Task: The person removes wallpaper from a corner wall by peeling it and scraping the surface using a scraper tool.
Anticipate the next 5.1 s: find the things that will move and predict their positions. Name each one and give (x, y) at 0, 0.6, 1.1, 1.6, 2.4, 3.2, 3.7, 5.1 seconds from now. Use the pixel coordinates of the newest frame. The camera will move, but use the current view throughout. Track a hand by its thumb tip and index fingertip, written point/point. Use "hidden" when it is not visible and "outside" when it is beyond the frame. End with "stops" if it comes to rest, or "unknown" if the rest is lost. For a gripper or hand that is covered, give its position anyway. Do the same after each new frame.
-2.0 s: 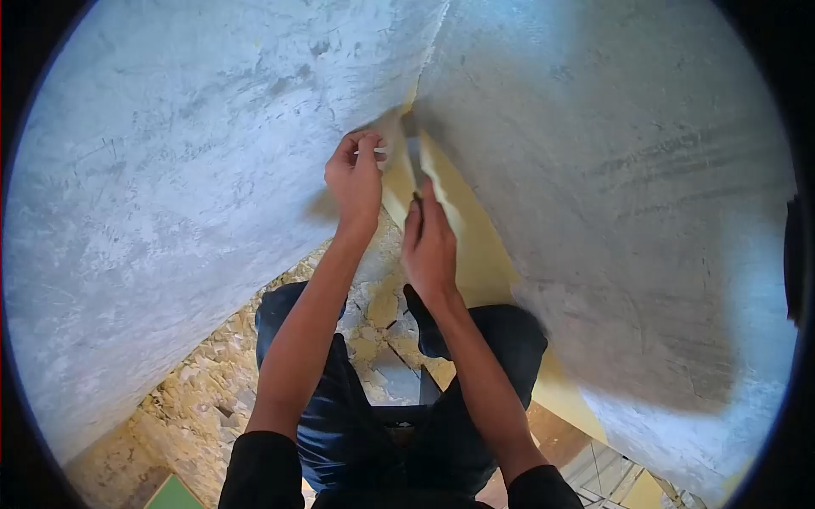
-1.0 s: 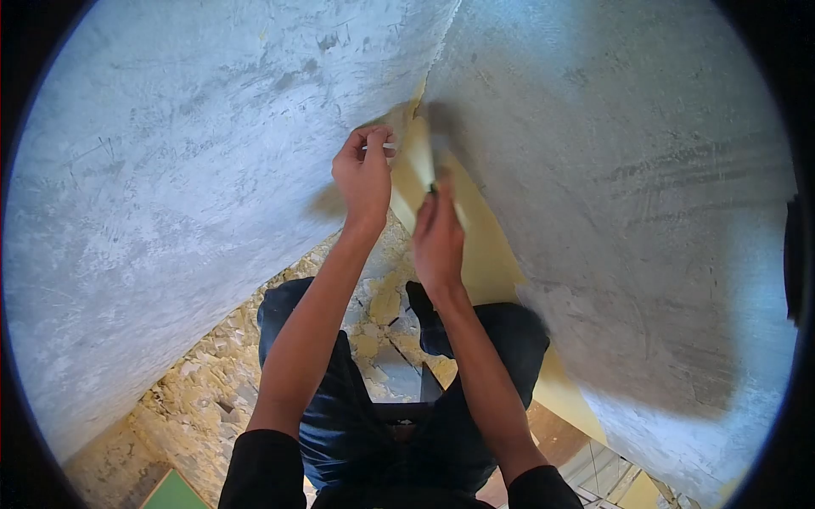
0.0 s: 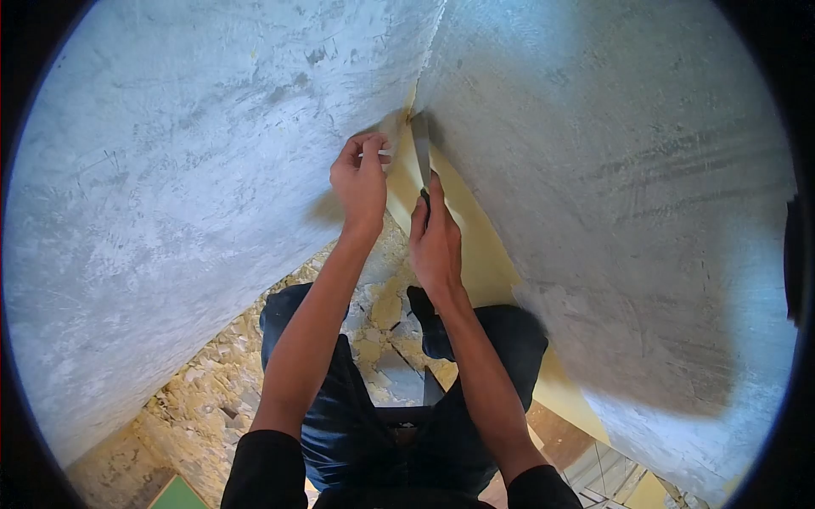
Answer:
metal scraper with black and yellow handle: (424, 168) (430, 166) (408, 195) (458, 339) (505, 443) (680, 472) (687, 457) (588, 452)
small white cigarette-like stick: (381, 153) (380, 152) (382, 151) (402, 280) hidden hidden hidden hidden
left hand: (372, 137)/(383, 137) (374, 138)/(384, 137) (376, 140)/(384, 139) (429, 290)/(438, 271) (483, 420)/(487, 399) (673, 495)/(697, 482) (682, 475)/(703, 464) (591, 432)/(592, 403)
right hand: (419, 204)/(433, 171) (421, 203)/(437, 169) (405, 219)/(416, 183) (472, 394)/(473, 352) (501, 483)/(511, 449) (641, 478)/(667, 465) (647, 466)/(676, 456) (567, 483)/(603, 456)

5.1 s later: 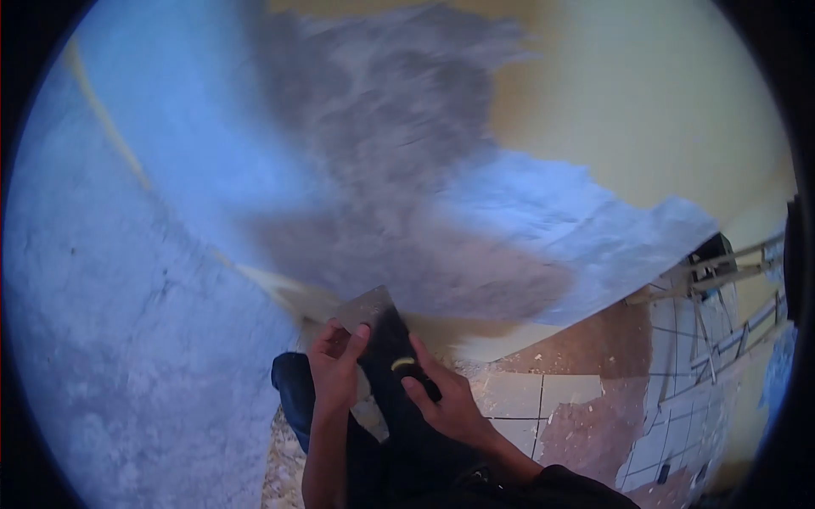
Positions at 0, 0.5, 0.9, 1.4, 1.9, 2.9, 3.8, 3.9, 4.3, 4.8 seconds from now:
metal scraper with black and yellow handle: (392, 346) (274, 343) (268, 356) (274, 354) (284, 353) (272, 362) (271, 367) (270, 367) (269, 367) (264, 371)
left hand: (361, 330)/(356, 313) (252, 332)/(253, 330) (248, 347)/(249, 347) (253, 344)/(253, 345) (262, 344)/(263, 339) (250, 348)/(251, 344) (247, 355)/(245, 352) (246, 355)/(245, 351) stops
right hand: (405, 382)/(410, 340) outside (345, 442)/(341, 432) (373, 355)/(367, 338) (352, 374)/(341, 362) (293, 477)/(280, 462) (267, 465)/(236, 448) (272, 467)/(237, 447) (285, 475)/(245, 453) (316, 470)/(290, 461)

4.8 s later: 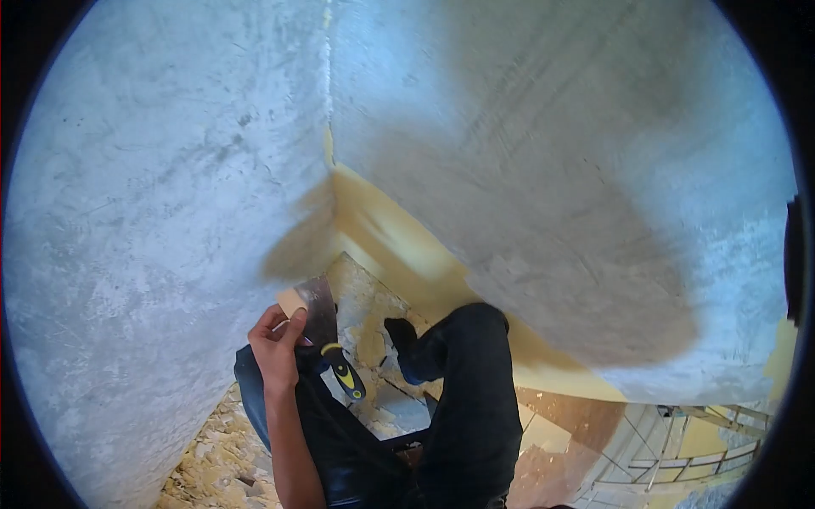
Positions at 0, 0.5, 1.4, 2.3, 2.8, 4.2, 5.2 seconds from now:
metal scraper with black and yellow handle: (326, 337) (328, 338) (359, 320) (458, 283) (486, 298) (478, 282) (476, 285)
left hand: (299, 310)/(297, 302) (301, 312)/(298, 301) (327, 292)/(326, 279) (460, 317)/(442, 266) (491, 338)/(473, 282) (492, 340)/(467, 269) (478, 343)/(465, 271)
right hand: outside outside (365, 362)/(365, 346) (468, 309)/(465, 284) (496, 321)/(491, 301) (486, 305)/(485, 283) (477, 309)/(477, 286)

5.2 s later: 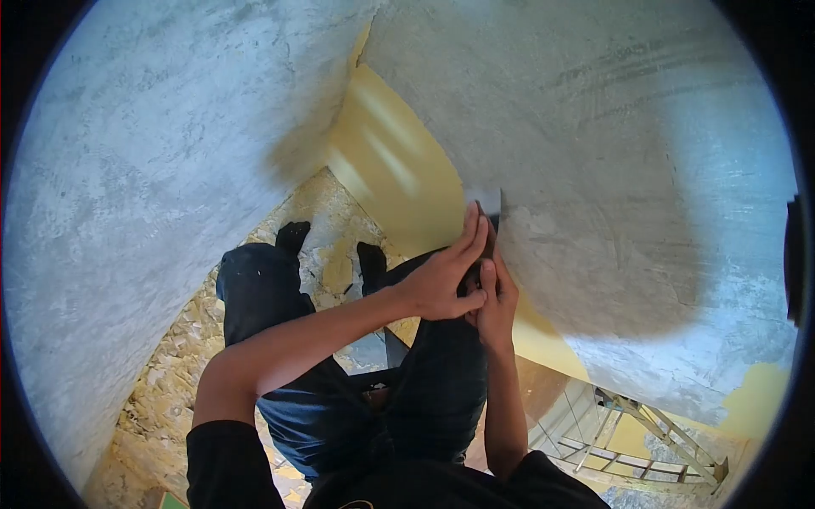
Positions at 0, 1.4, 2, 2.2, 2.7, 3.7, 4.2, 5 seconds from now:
metal scraper with black and yellow handle: (492, 233) (476, 214) (475, 212) (477, 210) (488, 220) (477, 205) (474, 202) (462, 183)
left hand: (482, 295)/(485, 216) (484, 274)/(474, 201) (478, 269)/(469, 195) (479, 267)/(473, 191) (483, 275)/(478, 197) (477, 258)/(469, 182) (479, 258)/(464, 178) (477, 241)/(457, 163)
right hand: (488, 258)/(489, 233) (478, 241)/(475, 217) (472, 241)/(468, 220) (477, 238)/(474, 215) (482, 249)/(480, 223) (472, 226)/(468, 204) (470, 234)/(468, 212) (459, 212)/(460, 188)

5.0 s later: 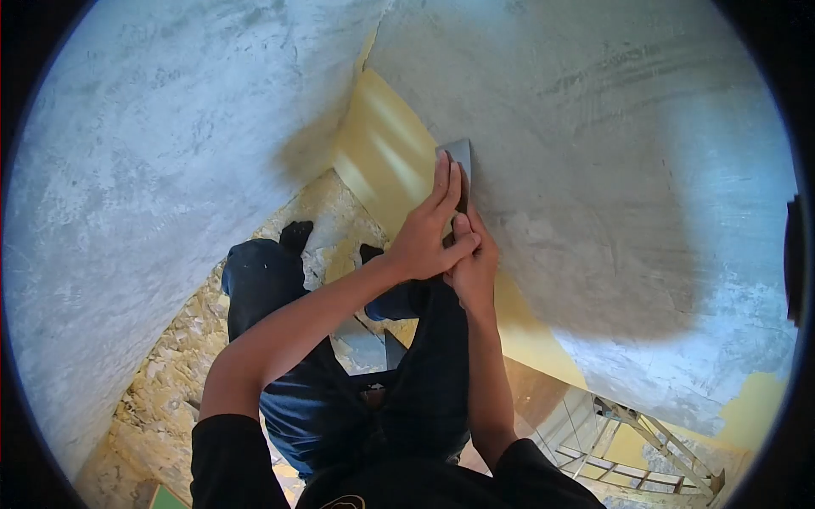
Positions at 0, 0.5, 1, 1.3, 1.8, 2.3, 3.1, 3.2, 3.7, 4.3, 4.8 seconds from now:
metal scraper with black and yellow handle: (462, 187) (470, 201) (465, 193) (464, 192) (456, 181) (457, 178) (460, 179) (451, 168) (454, 169) (453, 161) (450, 161)
left hand: (475, 244)/(458, 168) (470, 245)/(462, 169) (469, 242)/(456, 161) (468, 239)/(453, 159) (466, 229)/(448, 150) (463, 234)/(453, 156) (461, 222)/(447, 144) (462, 220)/(441, 142) (458, 216)/(443, 136) (457, 211)/(443, 133) (454, 201)/(435, 125)
right hand: (459, 215)/(461, 193) (463, 228)/(467, 203) (457, 224)/(460, 203) (456, 222)/(458, 200) (451, 212)/(452, 188) (451, 209)/(453, 189) (450, 209)/(450, 188) (445, 198)/(445, 179) (447, 202)/(452, 180) (448, 194)/(451, 174) (441, 192)/(443, 173)

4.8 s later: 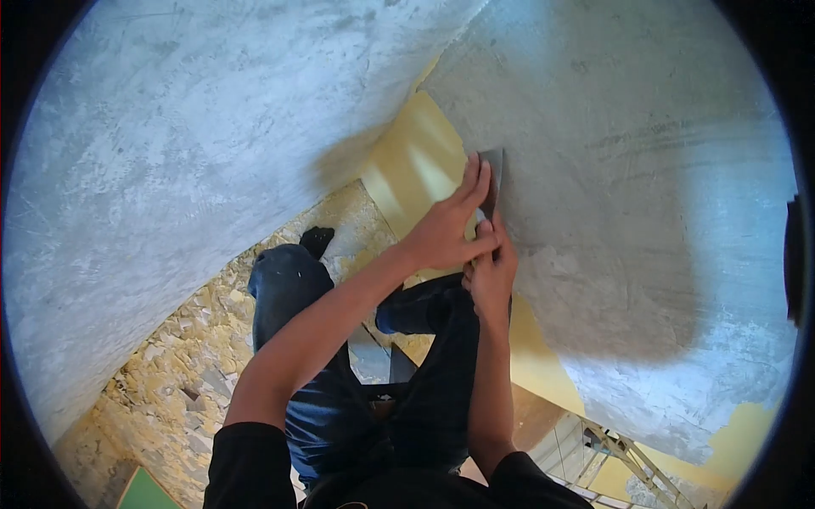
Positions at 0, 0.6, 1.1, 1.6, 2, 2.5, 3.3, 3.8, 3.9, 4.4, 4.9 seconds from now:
metal scraper with black and yellow handle: (493, 192) (486, 186) (484, 181) (472, 167) (473, 166) (482, 171) (470, 157) (476, 163) (466, 152) (465, 152) (472, 160)
left hand: (493, 231)/(484, 157) (485, 228)/(480, 153) (486, 225)/(477, 149) (480, 205)/(465, 134) (485, 213)/(471, 148) (483, 218)/(480, 157) (472, 201)/(470, 142) (471, 199)/(473, 138) (470, 196)/(467, 137) stops
right hand: (482, 220)/(483, 202) (476, 213)/(480, 192) (474, 210)/(478, 191) (467, 203)/(474, 184) (468, 200)/(474, 178) (474, 208)/(478, 185) (462, 190)/(467, 168) (468, 197)/(473, 176) (458, 188)/(463, 166) (459, 185)/(471, 157) (464, 189)/(467, 168)

